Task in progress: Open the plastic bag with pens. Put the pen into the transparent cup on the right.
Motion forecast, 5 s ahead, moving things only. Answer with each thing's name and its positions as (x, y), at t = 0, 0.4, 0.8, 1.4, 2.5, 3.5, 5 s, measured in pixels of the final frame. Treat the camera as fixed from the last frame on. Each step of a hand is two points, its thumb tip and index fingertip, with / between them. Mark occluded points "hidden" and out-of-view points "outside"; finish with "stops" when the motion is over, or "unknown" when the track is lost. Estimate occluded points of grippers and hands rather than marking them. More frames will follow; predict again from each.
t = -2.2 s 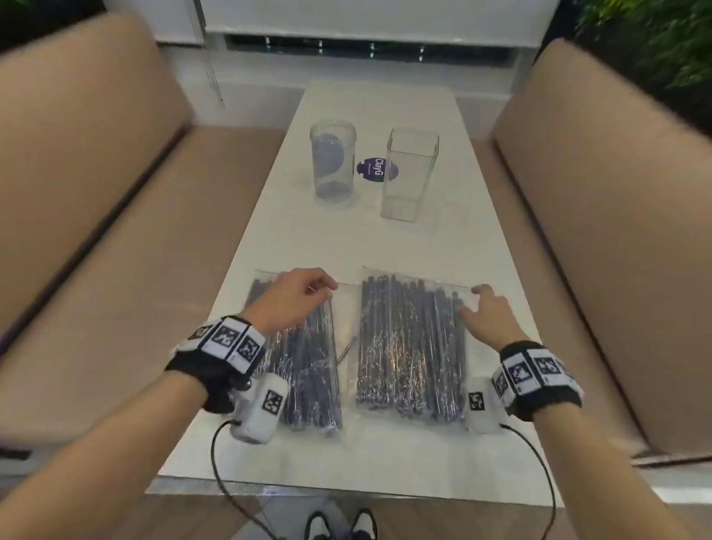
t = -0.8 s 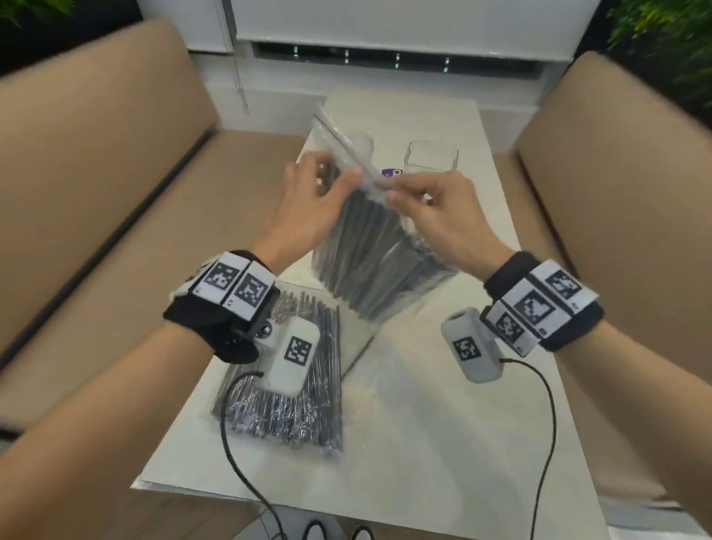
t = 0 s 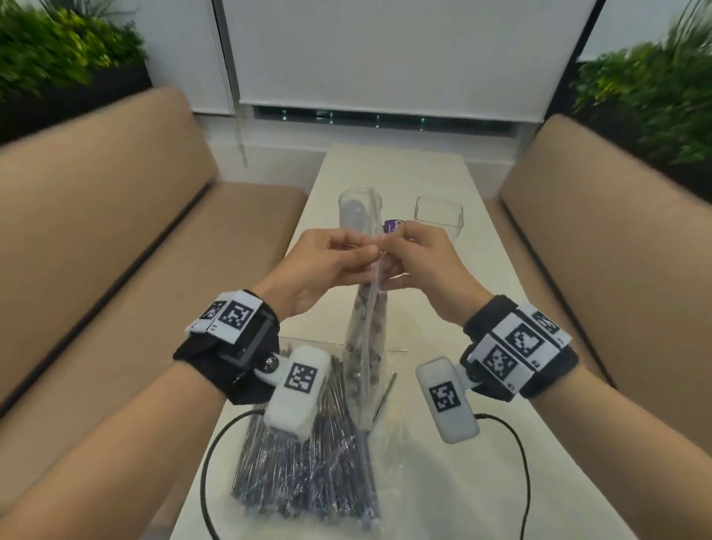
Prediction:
clear plastic bag of pens: (366, 323) (390, 314) (390, 299) (397, 305) (404, 326) (395, 326) (404, 282)
left hand: (376, 253)/(378, 250) (384, 237)/(380, 251) (396, 240)/(401, 239) (363, 291)/(376, 215) (401, 341)/(384, 299) (396, 324)/(381, 300) (394, 284)/(396, 260)
right hand: (380, 240)/(383, 249) (405, 238)/(403, 253) (395, 229)/(408, 240) (466, 289)/(442, 286) (436, 269)/(430, 263) (409, 316)/(418, 280) (453, 170)/(457, 172)

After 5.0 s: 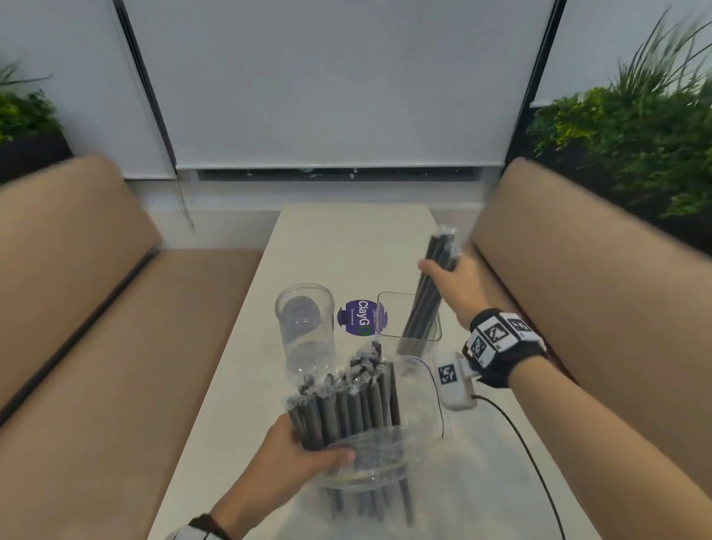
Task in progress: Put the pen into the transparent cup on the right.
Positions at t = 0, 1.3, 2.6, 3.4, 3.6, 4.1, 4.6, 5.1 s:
clear plastic bag of pens: (367, 445) (362, 480) (370, 436) (367, 441) (361, 445) (356, 458) (359, 452) (365, 439)
bunch of wrapped gray pens: (429, 292) (426, 344) (426, 344) hidden hidden hidden hidden hidden
bunch of wrapped gray pens: hidden (405, 405) (474, 208) (410, 324) (410, 324) (410, 324) hidden hidden
bunch of wrapped gray pens: hidden hidden hidden hidden hidden (358, 428) (395, 401) (467, 230)
left hand: (352, 462)/(352, 419) (353, 481)/(352, 426) (353, 437)/(353, 397) (348, 448)/(345, 406) (345, 451)/(344, 409) (345, 464)/(350, 416) (352, 455)/(347, 413) (344, 454)/(343, 415)
right hand: (420, 264)/(425, 265) (381, 375)/(385, 348) (466, 136)/(474, 128) (424, 259)/(434, 236) (410, 368)/(416, 359) (328, 439)/(352, 378) (379, 350)/(376, 345) (475, 139)/(483, 142)

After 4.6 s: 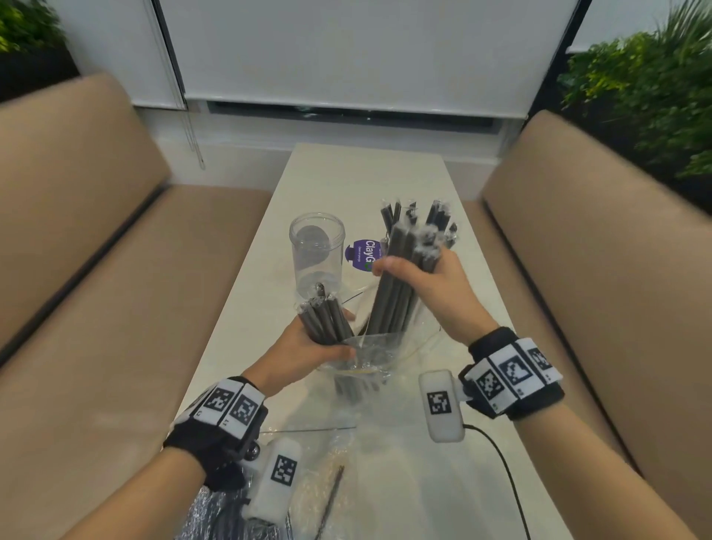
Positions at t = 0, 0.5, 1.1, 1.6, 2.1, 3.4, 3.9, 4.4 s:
clear plastic bag of pens: (362, 351) (368, 342) (369, 342) (369, 344) (371, 344) (370, 342) (367, 344) (373, 341)
bunch of wrapped gray pens: (400, 287) (481, 105) (450, 166) (421, 204) (401, 228) stops
right hand: (387, 261)/(384, 259) (500, 53)/(507, 56) (473, 121)/(486, 117) (411, 187)/(423, 189) (407, 182)/(406, 168) (374, 241)/(395, 179) (382, 207)/(403, 209) (427, 156)/(428, 146)

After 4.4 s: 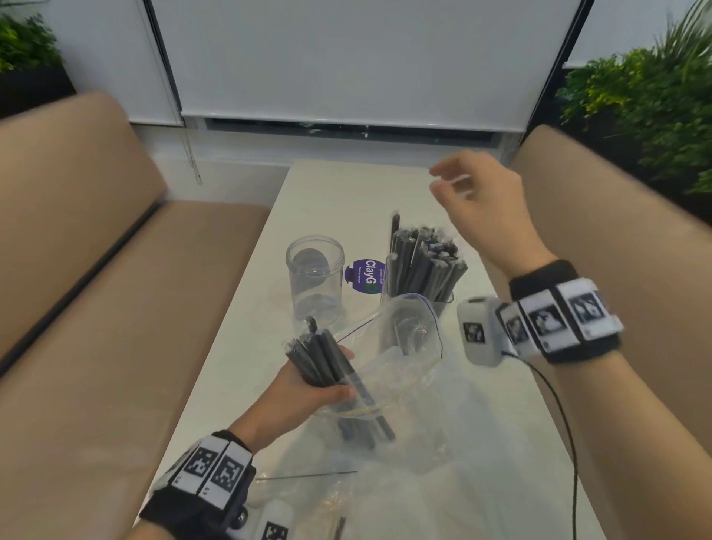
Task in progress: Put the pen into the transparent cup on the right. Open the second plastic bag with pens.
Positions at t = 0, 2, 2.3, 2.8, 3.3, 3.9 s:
clear plastic bag of pens: (376, 376) (463, 450) stops
clear plastic bag of pens: (306, 510) (306, 510) (306, 510) (306, 510) (306, 510) outside

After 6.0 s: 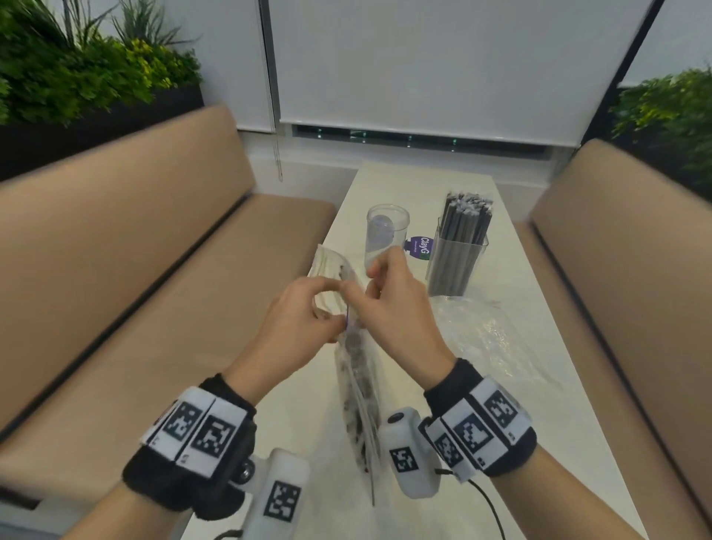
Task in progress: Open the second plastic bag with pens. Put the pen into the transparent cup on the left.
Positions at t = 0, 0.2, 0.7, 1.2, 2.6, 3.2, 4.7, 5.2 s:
clear plastic bag of pens: (356, 379) (338, 355) (331, 345) (324, 354) (339, 320) (342, 299) (343, 266) (330, 278)
bunch of thin wrapped black pens: hidden hidden hidden hidden hidden (310, 217) (325, 89) (368, 168)
left hand: (342, 312)/(353, 286) (278, 315)/(338, 269) (301, 354)/(290, 278) (290, 366)/(298, 302) (323, 318)/(319, 287) (327, 298)/(320, 266) (334, 255)/(327, 234) (324, 269)/(318, 245)
right hand: (349, 284)/(368, 279) (389, 311)/(382, 284) (391, 353)/(376, 339) (346, 299)/(342, 300) (369, 284)/(363, 284) (341, 232)/(349, 226) (408, 58)/(415, 65) (393, 164)/(400, 166)

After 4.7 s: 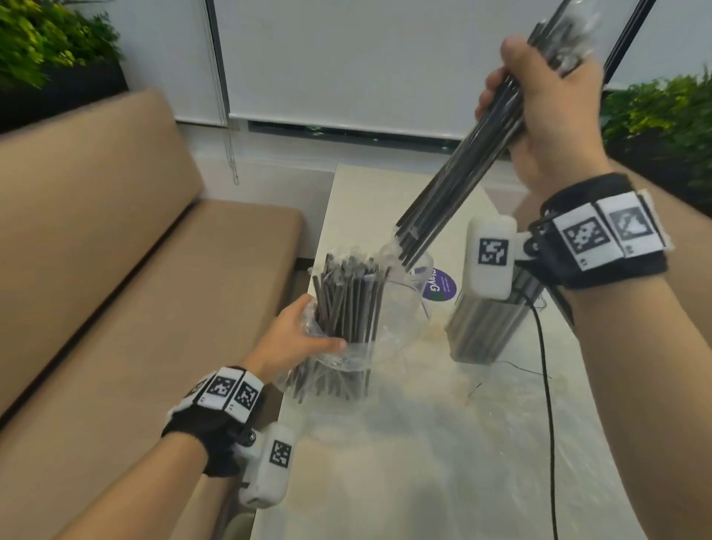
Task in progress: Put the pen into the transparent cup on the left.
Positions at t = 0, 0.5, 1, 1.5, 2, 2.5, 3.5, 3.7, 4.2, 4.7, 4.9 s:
clear plastic bag of pens: (350, 334) (334, 343) (338, 352) (343, 372) (349, 379) (354, 377) (360, 381) (363, 377) (365, 381) (361, 396) (359, 399)
bunch of thin wrapped black pens: (484, 139) (417, 226) (410, 246) (410, 246) (410, 246) (410, 246) (410, 246) (410, 246) (410, 246) hidden hidden
bunch of thin wrapped black pens: hidden hidden hidden (368, 323) (407, 287) (445, 243) (435, 271) (467, 222) (460, 277) (411, 303) (398, 307)
left hand: (354, 344)/(335, 302) (335, 359)/(323, 320) (341, 359)/(328, 318) (347, 375)/(337, 326) (355, 377)/(349, 334) (361, 375)/(350, 330) (367, 366)/(354, 342) (369, 364)/(355, 336) (372, 365)/(361, 338) (381, 358)/(367, 352) (377, 347)/(368, 327)
right hand: (504, 51)/(520, 64) (416, 195)/(422, 196) (427, 198)/(440, 183) (349, 314)/(356, 295) (405, 254)/(407, 252) (453, 180)/(455, 177) (410, 252)/(409, 252) (451, 194)/(459, 190) (440, 264)/(436, 260) (390, 310)/(394, 290) (374, 324)/(367, 318)

